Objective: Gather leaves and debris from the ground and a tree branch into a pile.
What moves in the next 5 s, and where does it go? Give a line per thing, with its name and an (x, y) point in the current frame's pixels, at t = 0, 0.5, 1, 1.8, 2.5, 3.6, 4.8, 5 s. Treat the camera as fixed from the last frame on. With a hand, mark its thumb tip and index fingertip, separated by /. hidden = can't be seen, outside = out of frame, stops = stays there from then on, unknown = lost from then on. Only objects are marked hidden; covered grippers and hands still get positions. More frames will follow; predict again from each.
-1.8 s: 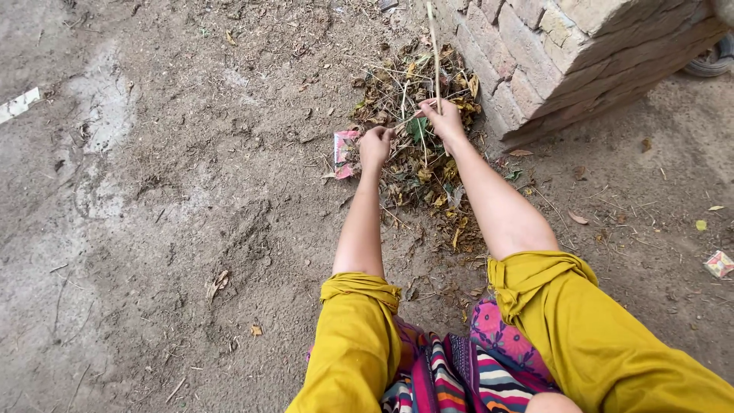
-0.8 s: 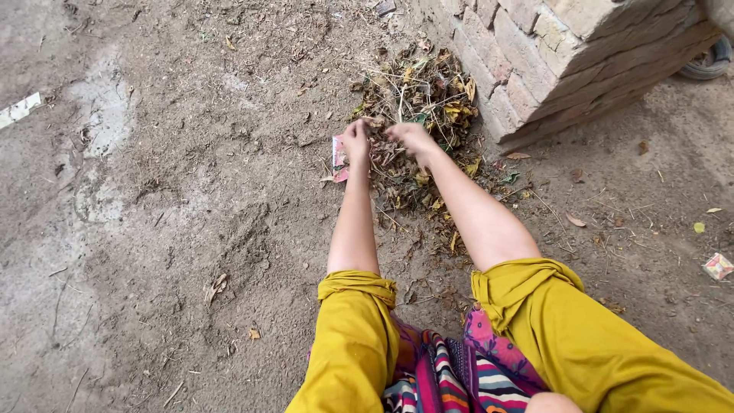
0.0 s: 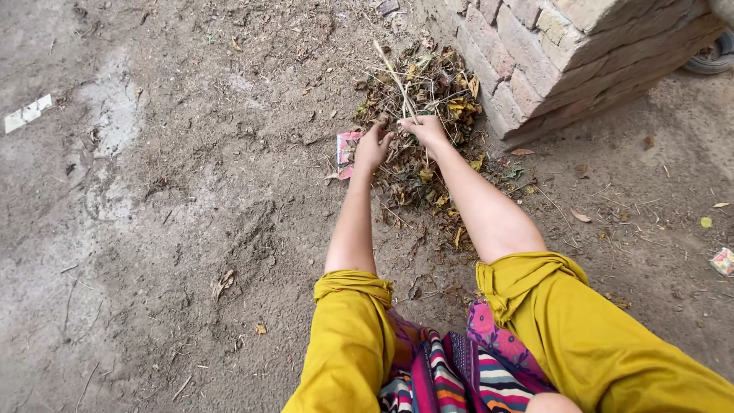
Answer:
long thin pale stick: (396, 80) (378, 75) (362, 72) (397, 89) (384, 97) (408, 82) (411, 75) (428, 83)
left hand: (393, 131)/(385, 121) (385, 112)/(387, 122) (358, 104)/(357, 105) (395, 120)/(397, 126) (390, 122)/(396, 125) (397, 114)/(398, 127) (402, 114)/(399, 115) (404, 116)/(401, 116)
right hand: (404, 120)/(403, 123) (392, 123)/(394, 125) (366, 117)/(366, 121) (404, 133)/(405, 133) (393, 143)/(395, 144) (407, 129)/(406, 132) (405, 123)/(407, 122) (409, 114)/(409, 117)

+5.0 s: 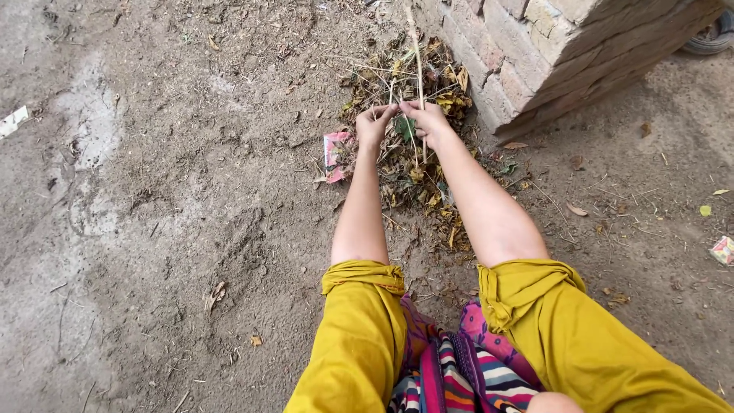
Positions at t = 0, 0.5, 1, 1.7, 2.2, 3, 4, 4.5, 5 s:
long thin pale stick: (419, 71) (453, 71) (396, 58) (438, 54) (473, 59) (446, 80) (381, 77) (439, 84) (437, 73)
left hand: (396, 107)/(393, 108) (385, 135)/(383, 122) (397, 101)/(393, 104) (408, 97)/(407, 103) (415, 109)/(404, 114) (411, 119)/(403, 111) (412, 118)/(408, 122) (387, 112)/(378, 110) (407, 96)/(409, 103)
right hand: (401, 105)/(401, 108) (428, 96)/(430, 97) (402, 113)/(409, 108) (410, 91)/(410, 92) (423, 85)/(422, 88) (418, 102)/(418, 102) (409, 108)/(410, 105) (420, 106)/(418, 108) (414, 96)/(413, 89)

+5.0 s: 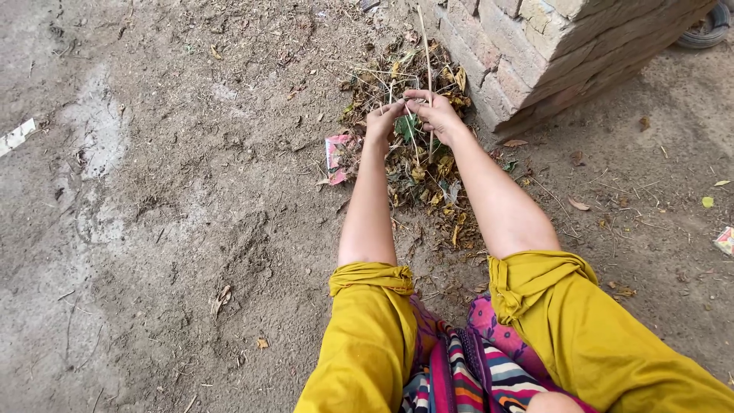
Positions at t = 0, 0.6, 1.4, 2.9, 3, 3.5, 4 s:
long thin pale stick: (429, 78) (420, 72) (418, 70) (419, 78) (419, 78) (427, 86) (430, 94)
left hand: (400, 101)/(403, 107) (387, 95)/(389, 98) (401, 107)/(396, 106) (402, 114)/(401, 113) (401, 113)/(401, 113) (404, 107)/(406, 110) (408, 116)/(408, 118)
right hand: (407, 100)/(406, 94) (404, 106)/(404, 106) (409, 106)/(410, 102) (409, 109)/(411, 107) (409, 109)/(410, 107) (412, 107)/(414, 106) (415, 116)/(416, 114)

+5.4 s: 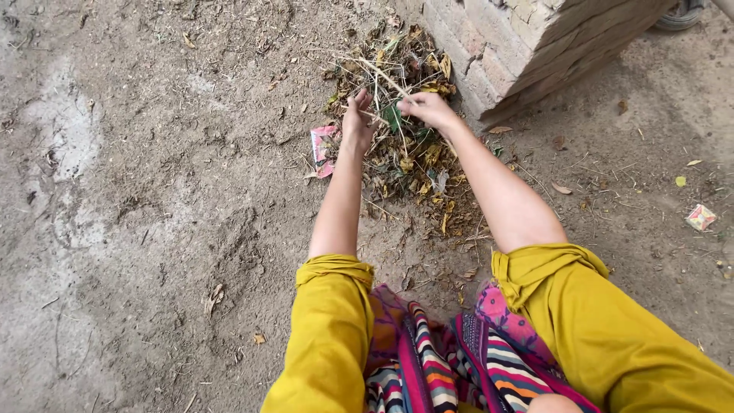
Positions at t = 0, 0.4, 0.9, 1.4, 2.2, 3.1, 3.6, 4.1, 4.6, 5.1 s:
long thin pale stick: (384, 77) (395, 65) (393, 80) (431, 40) (402, 176) (439, 224) (402, 174) (355, 111) (374, 95) (391, 82)
pile of dry leaves and twigs: (392, 109) (392, 109) (392, 109) (392, 109) (392, 109) (392, 109) (382, 108) (361, 129) (367, 125) (365, 110)
left hand: (350, 97)/(365, 87) (389, 102)/(390, 97) (387, 105)/(386, 106) (389, 121)/(376, 100) (386, 175)/(367, 160) (390, 238)/(389, 237) (329, 157)/(330, 143) (294, 124)/(295, 102) (305, 141)/(308, 131) (335, 146)/(342, 136)
right hand: (398, 105)/(400, 105) (409, 95)/(408, 94) (399, 102)/(399, 105) (439, 82)/(436, 77) (445, 182)/(435, 176) (484, 208)/(494, 202) (451, 135)/(458, 136) (392, 124)/(404, 127) (418, 167)/(422, 170) (421, 89)/(424, 96)

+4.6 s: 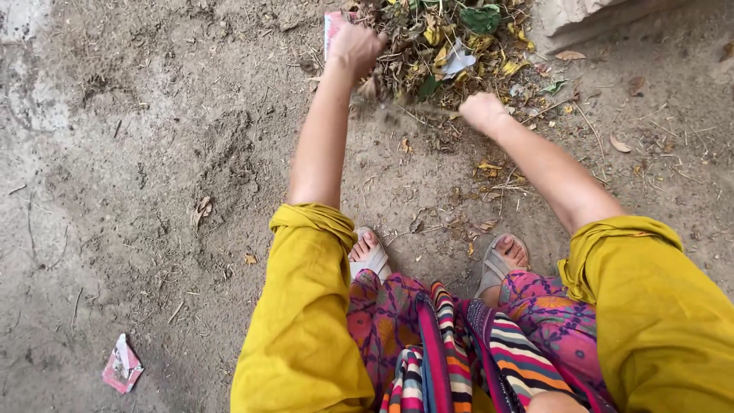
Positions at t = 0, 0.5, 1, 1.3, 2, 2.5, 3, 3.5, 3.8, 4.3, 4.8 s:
long thin pale stick: (460, 11) outside outside outside (438, 47) (478, 134) outside (479, 168) (464, 165) (466, 225) hidden
pile of dry leaves and twigs: (442, 46) (443, 26) (443, 14) (453, 2) (453, 2) (453, 2) outside (462, 49) stops
left hand: (368, 46)/(372, 35) (397, 62)/(406, 52) (393, 59)/(382, 58) (430, 34)/(415, 51) (405, 62)/(398, 55) (422, 140)/(429, 137) (412, 45)/(413, 39) (427, 153)/(422, 158) (409, 157)/(413, 152) (421, 196)/(406, 197) (399, 176)/(398, 172)
right hand: (476, 113)/(479, 117) (514, 18)/(514, 28) outside/(494, 3) (447, 36)/(443, 40) (498, 46)/(521, 51) (553, 74)/(566, 67) (536, 85)/(542, 82) (539, 85)/(550, 91) (537, 87)/(546, 84) (531, 93)/(538, 88) (530, 94)/(536, 87)

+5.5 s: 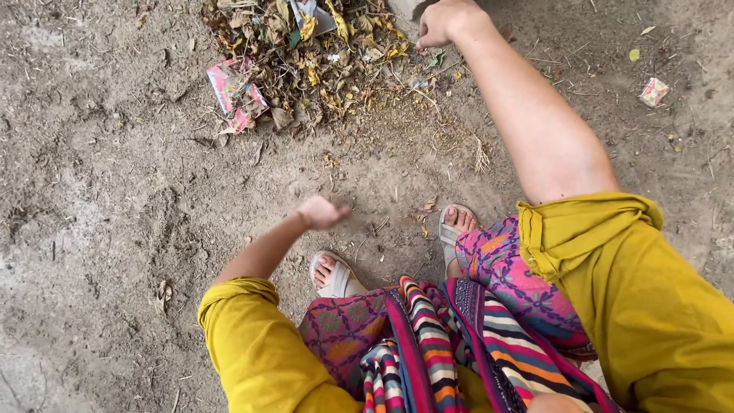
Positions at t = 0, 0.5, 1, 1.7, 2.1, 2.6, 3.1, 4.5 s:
long thin pale stick: hidden (385, 165) (384, 129) (389, 98) (486, 166) (316, 32) (430, 79) outside
pile of dry leaves and twigs: (300, 48) (300, 48) (300, 48) (300, 48) (300, 48) (295, 26) (277, 5) (277, 5)
left hand: (346, 210)/(348, 216) (331, 188)/(330, 183) (335, 158)/(337, 153) (355, 145)/(350, 146) (445, 177)/(445, 167) (320, 87)/(324, 103) (429, 123)/(428, 129) outside/(381, 2)
right hand: (420, 48)/(422, 35) (416, 46)/(419, 34) (410, 42)/(412, 36) (418, 33)/(422, 22) (419, 27)/(421, 13) (419, 23)/(420, 10) (416, 14)/(430, 8) outside

